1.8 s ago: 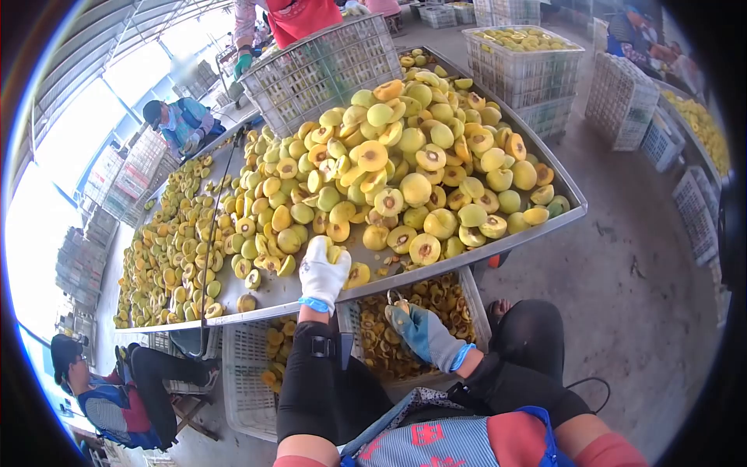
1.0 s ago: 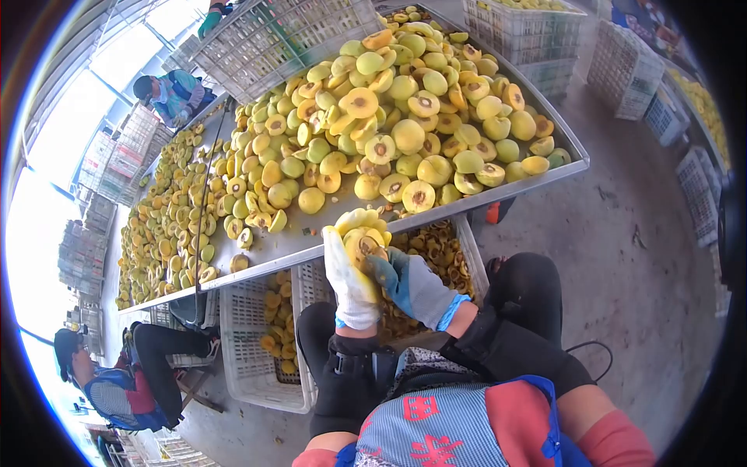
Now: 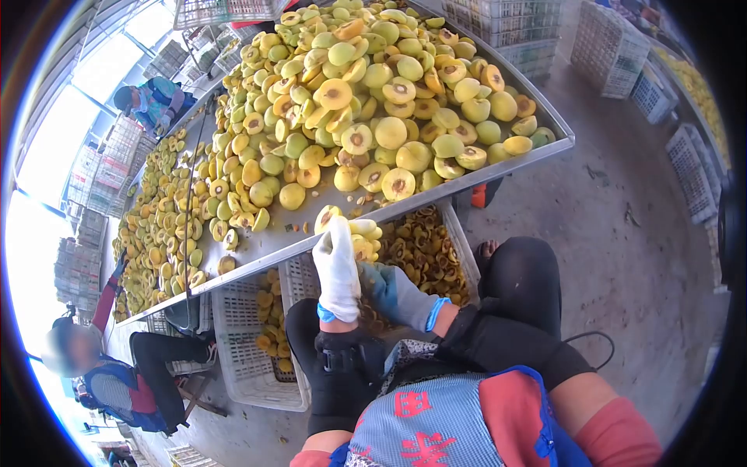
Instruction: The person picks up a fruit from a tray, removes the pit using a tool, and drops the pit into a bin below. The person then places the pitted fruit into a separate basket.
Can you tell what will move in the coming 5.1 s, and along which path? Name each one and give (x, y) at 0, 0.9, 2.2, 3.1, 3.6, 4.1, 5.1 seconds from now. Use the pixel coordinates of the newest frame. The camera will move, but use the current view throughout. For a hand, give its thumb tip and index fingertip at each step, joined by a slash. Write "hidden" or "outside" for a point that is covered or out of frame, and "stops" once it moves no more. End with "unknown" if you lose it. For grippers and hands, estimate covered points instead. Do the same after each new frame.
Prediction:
metal pitting tool: hidden hidden (364, 224) (355, 245) (347, 265) (343, 278) (345, 236)
yellow peach half: (328, 218) (328, 218) (331, 210) (349, 240) (352, 256) (322, 253) (331, 227)
left hand: (341, 216)/(369, 225) (356, 234)/(376, 243) (326, 193)/(317, 179) (325, 224)/(338, 217) (333, 224)/(356, 231) (289, 224)/(308, 219) (298, 206)/(331, 198)
right hand: (357, 273)/(350, 280) (361, 277)/(375, 309) (364, 248)/(359, 241) (356, 259)/(349, 266) (361, 260)/(374, 307) (359, 273)/(356, 301) (349, 250)/(346, 248)

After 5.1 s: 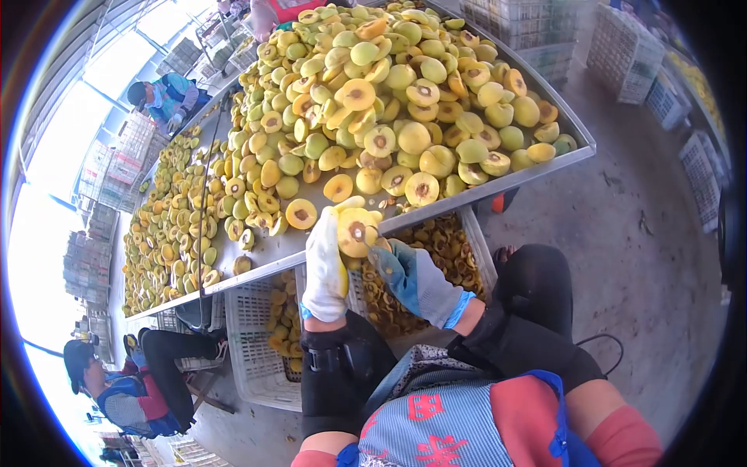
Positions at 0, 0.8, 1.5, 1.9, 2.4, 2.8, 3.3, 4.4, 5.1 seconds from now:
metal pitting tool: (370, 242) (382, 260) hidden hidden hidden (376, 276) (377, 280) (379, 233) (376, 263)
yellow peach half: (356, 232) (380, 249) (384, 255) (389, 264) (387, 269) (377, 271) (378, 270) hidden hidden
yellow peach half: (337, 188) (337, 188) (337, 188) (337, 188) (337, 188) (337, 188) (337, 188) (351, 226) (378, 258)
left hand: (323, 210)/(355, 202) (347, 232)/(378, 229) (365, 227)/(393, 231) (370, 230)/(400, 249) (369, 234)/(399, 251) (348, 235)/(391, 242) (351, 239)/(373, 242) (345, 209)/(346, 200) (342, 233)/(370, 226)
right hand: (375, 257)/(370, 254) (381, 273)/(372, 275) (387, 270)/(394, 309) (385, 278)/(393, 314) (392, 285)/(396, 319) (389, 278)/(398, 320) (379, 288)/(385, 323) (386, 253)/(373, 254) (378, 273)/(376, 281)

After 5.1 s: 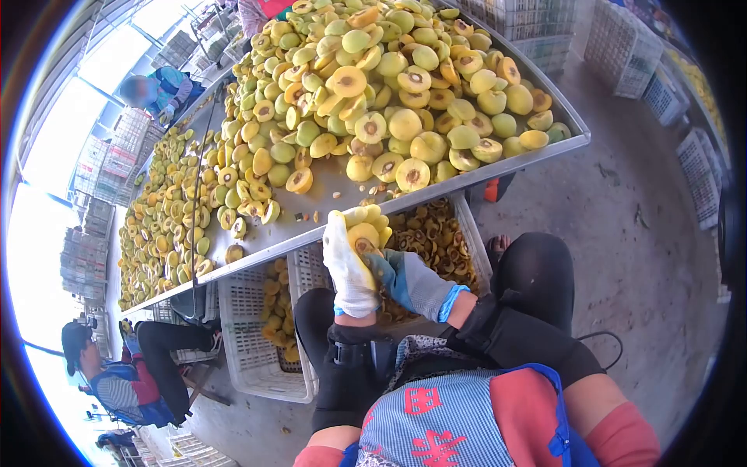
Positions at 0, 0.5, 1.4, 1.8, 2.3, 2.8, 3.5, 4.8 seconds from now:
metal pitting tool: (365, 249) (368, 253) (386, 236) (368, 231) (383, 231) (366, 244) hidden (385, 270)
yellow peach half: (299, 181) (299, 181) (304, 175) (334, 211) (359, 242) (360, 241) (361, 249) (265, 279)
left hand: (330, 218)/(359, 211) (345, 210)/(368, 224) (311, 171)/(301, 172) (331, 202)/(325, 187) (319, 222)/(344, 203) (320, 229)/(351, 207) (345, 219)/(380, 237) (245, 257)/(242, 252)
right hand: (366, 258)/(366, 267) (376, 255)/(390, 297) (388, 249)/(404, 247) (371, 249)/(369, 251) (383, 248)/(386, 251) (372, 254)/(361, 260) (369, 262)/(379, 305) (386, 269)/(401, 267)

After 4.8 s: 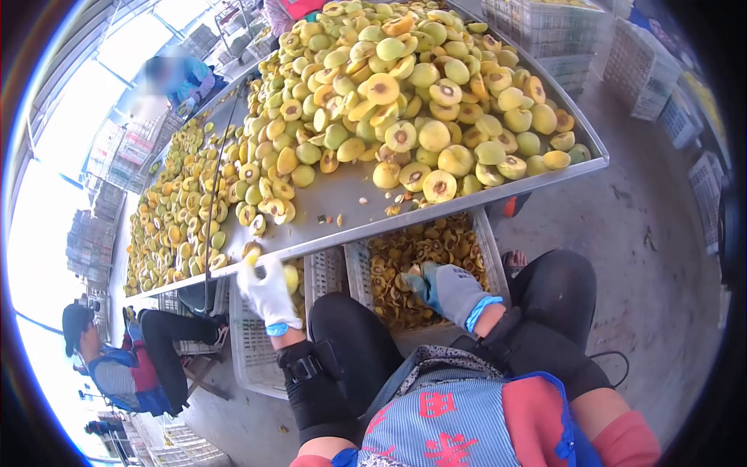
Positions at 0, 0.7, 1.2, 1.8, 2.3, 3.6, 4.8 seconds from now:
metal pitting tool: (407, 278) (413, 236) (400, 231) (402, 249) hidden (447, 226) (403, 240)
yellow peach half: (386, 175) (365, 177) (392, 230) (401, 241) (402, 246) hidden hidden
yellow peach half: (414, 176) (414, 176) (414, 176) (414, 176) (414, 176) (420, 171) (400, 235)
left hand: (266, 255)/(263, 250) (377, 178)/(362, 162) (389, 214)/(394, 200) (372, 220)/(394, 216) (388, 219)/(411, 232) (427, 169)/(403, 164) (377, 216)/(399, 201)
right hand: (409, 277)/(422, 276) (415, 256)/(424, 252) (405, 245)/(394, 247) (401, 262)/(390, 271) (402, 264)/(405, 303) (452, 230)/(434, 260) (405, 254)/(398, 259)

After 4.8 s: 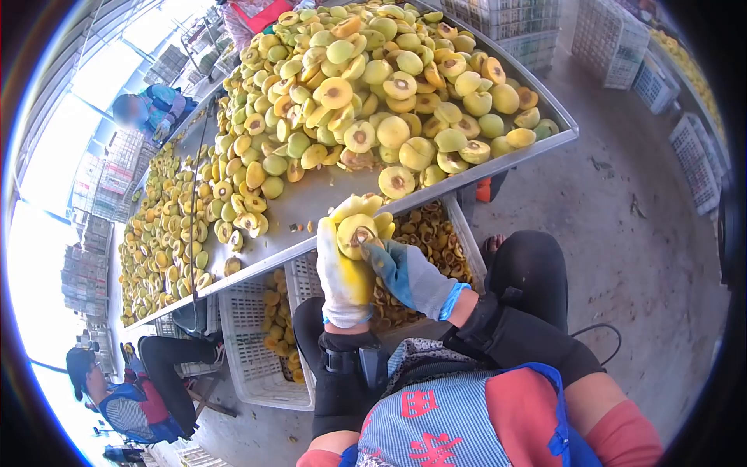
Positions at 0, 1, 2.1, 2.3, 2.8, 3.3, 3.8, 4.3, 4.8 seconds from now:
metal pitting tool: (365, 239) (466, 177) (485, 158) (478, 157) (470, 146) (452, 166) (410, 193) (394, 211) (383, 233)
yellow peach half: (357, 235) (392, 257) hidden hidden hidden hidden hidden hidden hidden
yellow peach half: (396, 182) (396, 182) (396, 182) (396, 182) (396, 182) (413, 171) (400, 178) (386, 186) (371, 195)
yellow peach half: (417, 153) (417, 153) (417, 153) (417, 153) (417, 153) (400, 168) (378, 189) (363, 219) (373, 224)
left hand: (332, 219)/(355, 201) (403, 263)/(396, 244) (396, 282)/(392, 281) (394, 271)/(391, 272) (418, 132)/(407, 106) (423, 170)/(411, 148) (354, 181)/(368, 157) (373, 211)/(361, 191) (328, 193)/(377, 198)
right hand: (368, 253)/(365, 259) (462, 193)/(440, 207) (486, 165)/(461, 196) (478, 165)/(453, 195) (470, 159)/(445, 185) (450, 179)/(436, 179) (407, 210)/(400, 209) (392, 224)/(392, 228) (382, 243)/(392, 240)

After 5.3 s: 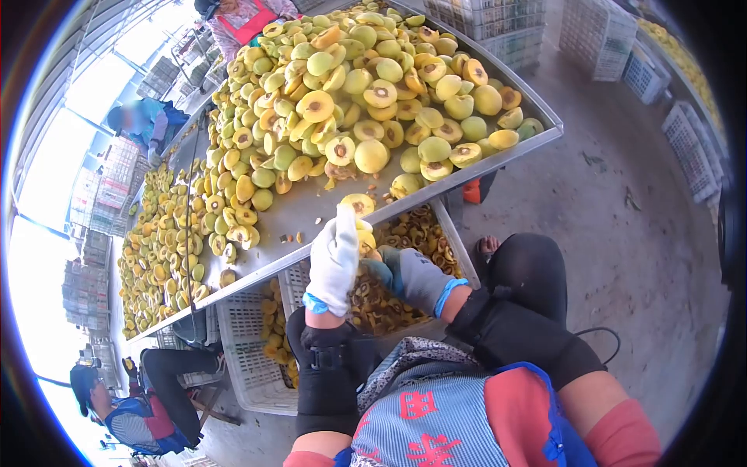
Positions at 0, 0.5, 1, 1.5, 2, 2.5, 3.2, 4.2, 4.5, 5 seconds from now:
metal pitting tool: hidden hidden hidden hidden hidden hidden hidden hidden (381, 230) (374, 215)
yellow peach half: (364, 243) (367, 233) (368, 237) (368, 241) (365, 253) (349, 259) (316, 261) hidden hidden hidden
left hand: (341, 209)/(366, 225) (344, 223)/(348, 207) (342, 219)/(351, 206) (345, 224)/(348, 206) (342, 230)/(368, 217) (313, 241)/(336, 214) (287, 244)/(305, 213) (341, 238)/(326, 205) (353, 208)/(335, 192) (339, 187)/(348, 183)
right hand: (367, 265)/(375, 265) (369, 257)/(352, 259) (361, 263)/(353, 261) (362, 262)/(350, 274) (364, 271)/(368, 309) (351, 284)/(341, 292) (352, 302)/(354, 292) (361, 264)/(363, 301) (387, 233)/(376, 269) (379, 234)/(369, 236)

